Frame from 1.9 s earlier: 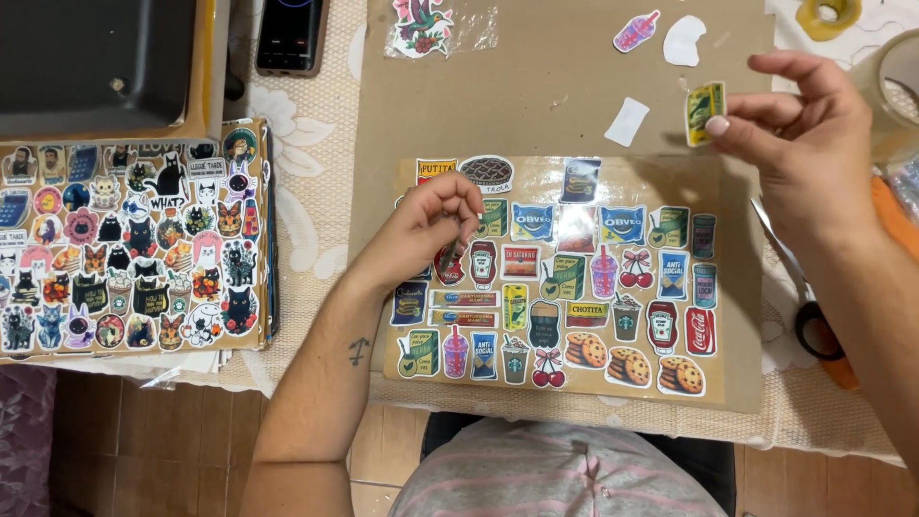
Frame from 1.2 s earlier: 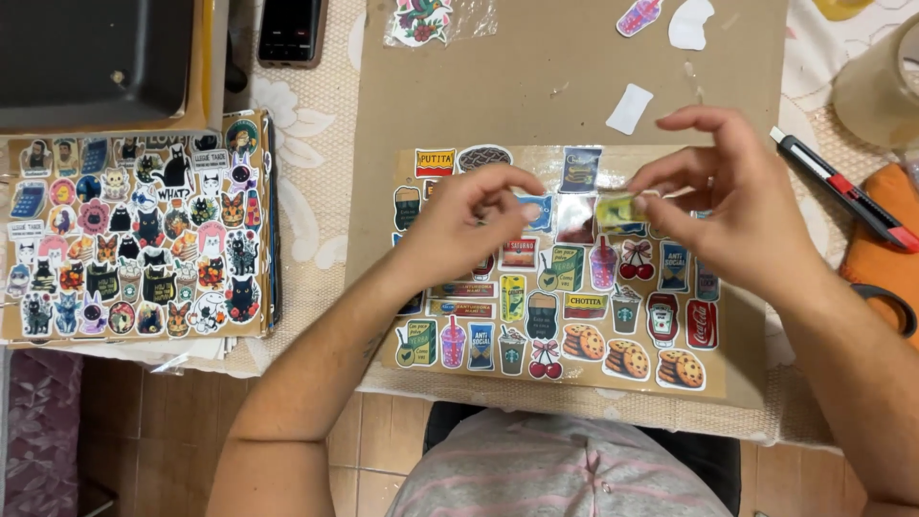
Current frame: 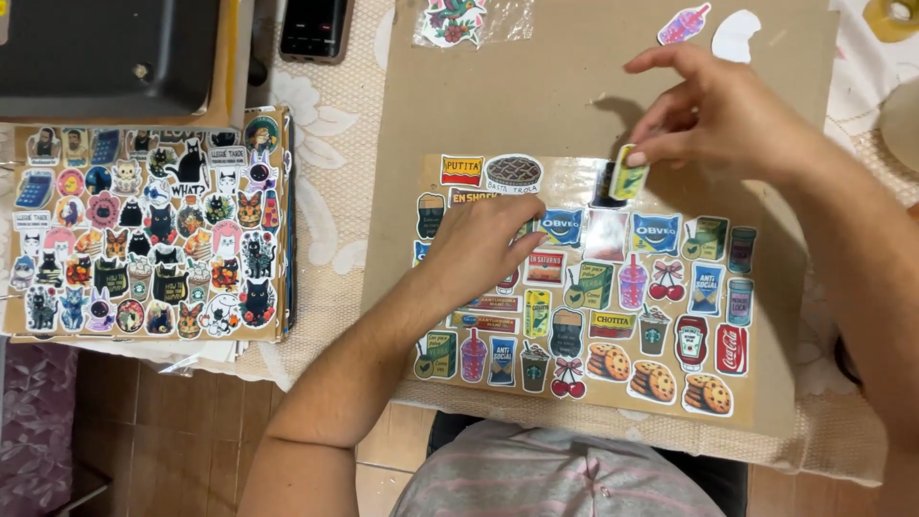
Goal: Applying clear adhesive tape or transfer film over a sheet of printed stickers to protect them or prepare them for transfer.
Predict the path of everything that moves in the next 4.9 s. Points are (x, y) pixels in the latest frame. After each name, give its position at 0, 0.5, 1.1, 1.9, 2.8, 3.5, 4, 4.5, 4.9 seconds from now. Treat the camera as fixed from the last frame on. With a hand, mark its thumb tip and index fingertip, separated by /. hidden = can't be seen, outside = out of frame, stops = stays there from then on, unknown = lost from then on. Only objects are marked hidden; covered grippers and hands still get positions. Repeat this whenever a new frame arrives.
yellow-green can sticker: (629, 172) (652, 190) stops
blue packet sticker: (664, 128) (664, 128) (664, 128) (664, 128) (664, 128) (668, 118) (600, 248) (609, 287) (603, 327)
left hand: (538, 237)/(533, 223) (540, 238)/(537, 220) (539, 238)/(536, 220) (539, 238)/(536, 220) (540, 240)/(537, 221) (538, 239)/(537, 220) (583, 279)/(585, 258) (590, 306)/(590, 304) (586, 324)/(599, 312)
right hand: (630, 166)/(625, 81) (651, 179)/(643, 99) (648, 183)/(641, 101) (750, 54)/(773, 28) (701, 139)/(701, 79) (685, 126)/(638, 67) (623, 261)/(628, 207) (633, 266)/(629, 201) (598, 337)/(575, 275)

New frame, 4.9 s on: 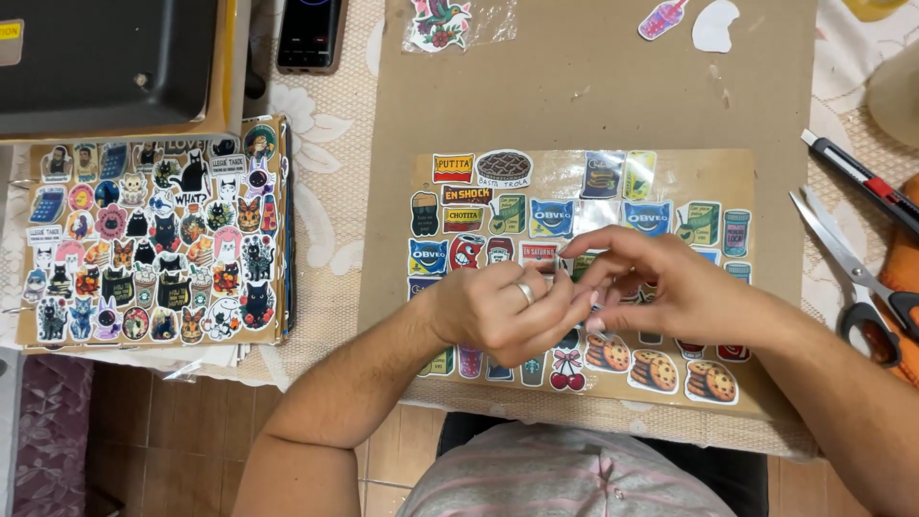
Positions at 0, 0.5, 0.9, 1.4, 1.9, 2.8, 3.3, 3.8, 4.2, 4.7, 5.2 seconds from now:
blue packet sticker: (595, 307) (706, 171) (679, 157) (672, 172) stops
red curved can sticker: (715, 26) (715, 26) (715, 26) (715, 26) (715, 26) (715, 26) (715, 26) (708, 27) (746, 30) (614, 258) (603, 292)
green juice box sticker: hidden hidden hidden hidden hidden hidden (555, 225) (556, 231) (548, 231) (543, 259) (538, 292)
left hand: (576, 303)/(589, 291) (569, 248)/(572, 252) (569, 255)/(573, 258) (570, 257)/(572, 262) (569, 259)/(573, 262) (539, 247)/(571, 231) (552, 239)/(547, 180) (549, 233)/(547, 207) (539, 227)/(552, 199) (580, 258)/(580, 258) (590, 292)/(588, 291)
right hand: (592, 321)/(566, 259) (705, 172)/(725, 124) (687, 155)/(738, 95) (679, 165)/(715, 91) (673, 171)/(712, 96) (793, 111)/(850, 72) (698, 165)/(712, 128) (696, 60)/(731, 23) (725, 52)/(773, 5) (639, 259)/(635, 206) (617, 296)/(585, 251)

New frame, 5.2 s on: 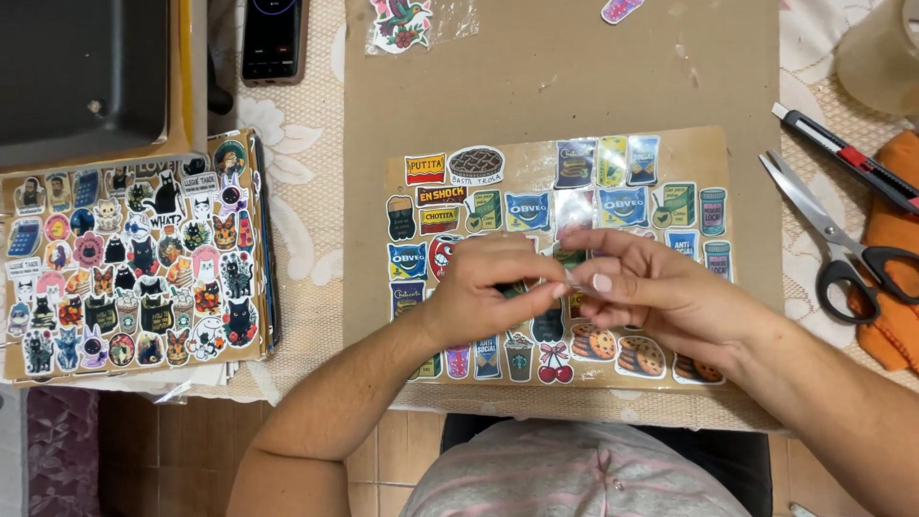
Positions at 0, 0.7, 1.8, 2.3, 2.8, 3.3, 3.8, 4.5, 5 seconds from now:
red curved can sticker: (574, 286) (681, 150) stops
pink drink cup sticker: (620, 9) (620, 9) (620, 9) (620, 9) (602, 12) (606, 120) (587, 275) (717, 153) (710, 152)
green juice box sticker: (514, 289) (512, 277) (507, 275) (517, 266) (518, 272) hidden hidden (505, 259) (505, 256)
left hand: (566, 285)/(564, 284) (556, 271)/(561, 257) (554, 269)/(559, 256) (556, 268)/(565, 258) (556, 269)/(567, 260) (535, 234)/(531, 223) (553, 262)/(560, 249) (544, 246)/(552, 217) (544, 244)/(553, 216)
right hand: (595, 286)/(563, 242) (697, 138)/(729, 74) (669, 156)/(715, 81) (646, 16)/(674, 20) outside (654, 131)/(670, 119) (615, 285)/(656, 239) (727, 153)/(747, 64) (708, 157)/(750, 51)

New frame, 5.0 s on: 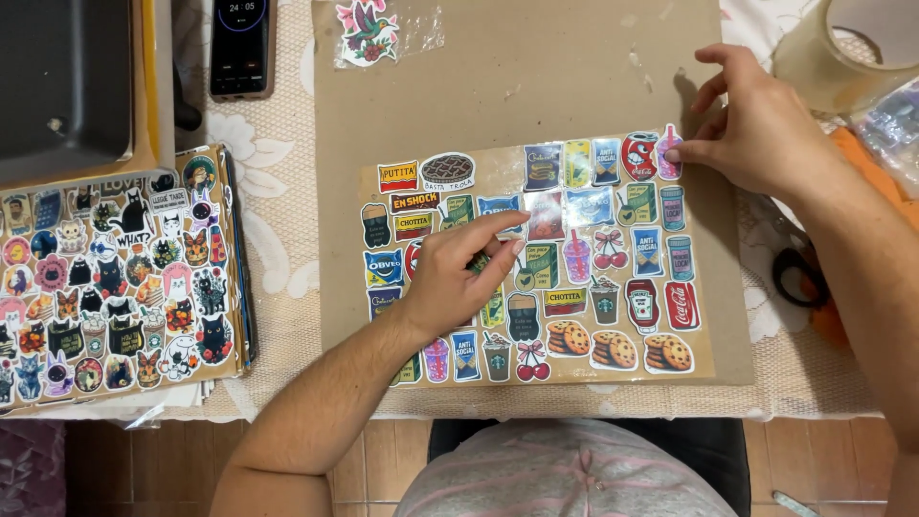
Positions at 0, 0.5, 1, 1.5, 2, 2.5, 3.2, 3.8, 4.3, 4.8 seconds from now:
green juice box sticker: (481, 260) (499, 265) (505, 227) (536, 287) (543, 289) (550, 289) stops
left hand: (517, 247)/(524, 219) (530, 259)/(543, 233) (494, 234)/(493, 196) (535, 269)/(539, 240) (530, 265)/(530, 265) (387, 124)/(392, 128) (363, 87)/(358, 87) (291, 189)/(299, 161) (392, 199)/(404, 177) (442, 211)/(455, 193)
right hand: (667, 158)/(698, 59) (688, 157)/(690, 80) (616, 219)/(616, 182) (598, 271)/(566, 267) (555, 302)/(549, 255) (770, 252)/(775, 208) (814, 261)/(817, 234) (661, 356)/(636, 342) (673, 392)/(668, 378) outside

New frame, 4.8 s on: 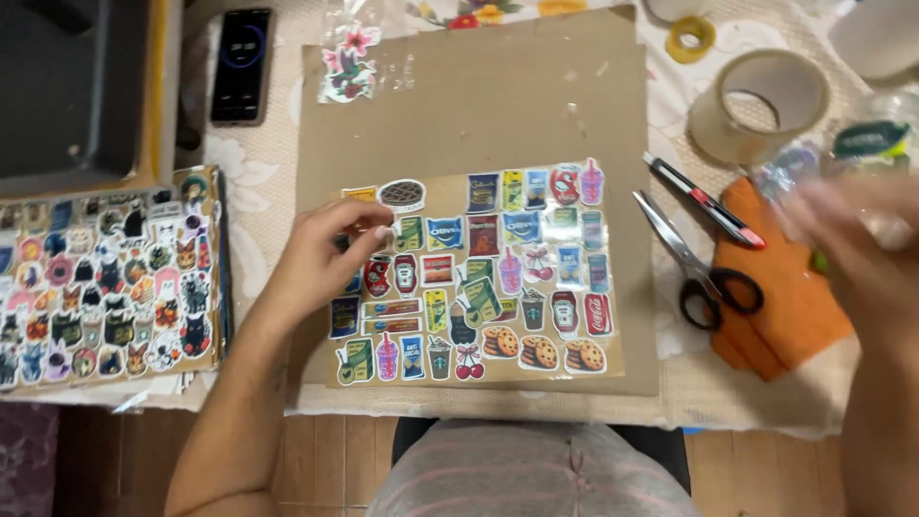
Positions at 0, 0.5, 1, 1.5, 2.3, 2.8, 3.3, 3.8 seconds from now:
large clear packing tape roll: (758, 108) (746, 82) (673, 127) (659, 137) (564, 171) (562, 178) (555, 174) (528, 197)
left hand: (381, 232)/(393, 218) (389, 241)/(398, 218) (554, 250)/(501, 172) (515, 199)/(521, 177) (514, 229)/(529, 204) (505, 213)/(516, 213) (520, 215)/(517, 181) (486, 187)/(490, 187)
right hand: (757, 161)/(773, 161) (722, 147)/(723, 132) (590, 232)/(577, 220) (609, 221)/(582, 211) (556, 232)/(565, 217) (553, 235)/(555, 225) (548, 234)/(547, 211) (524, 263)/(541, 231)

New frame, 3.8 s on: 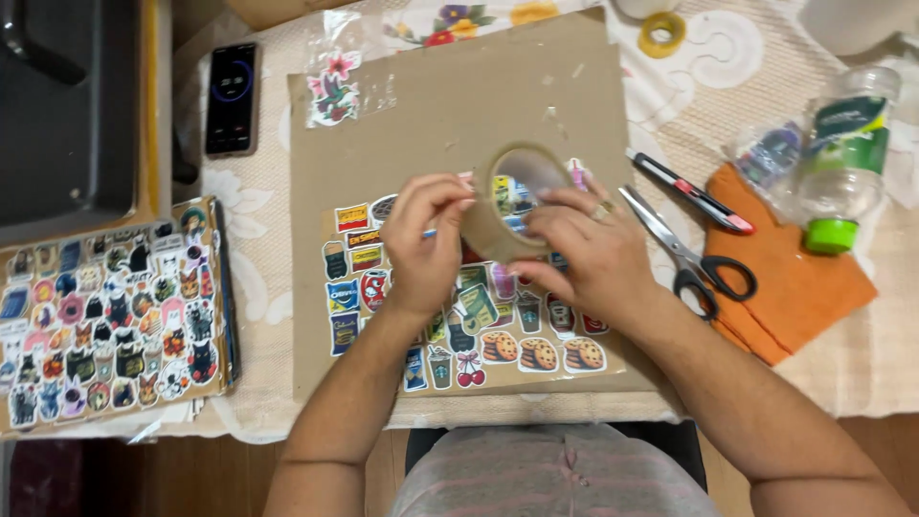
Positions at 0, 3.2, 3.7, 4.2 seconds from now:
large clear packing tape roll: (514, 201) (483, 141) stops
black-handled scissors: (685, 258) (561, 71) (570, 72) (577, 66)
right hand: (511, 265)/(526, 232) (575, 122)/(587, 76) (593, 123)/(596, 75) (603, 114)/(605, 56)

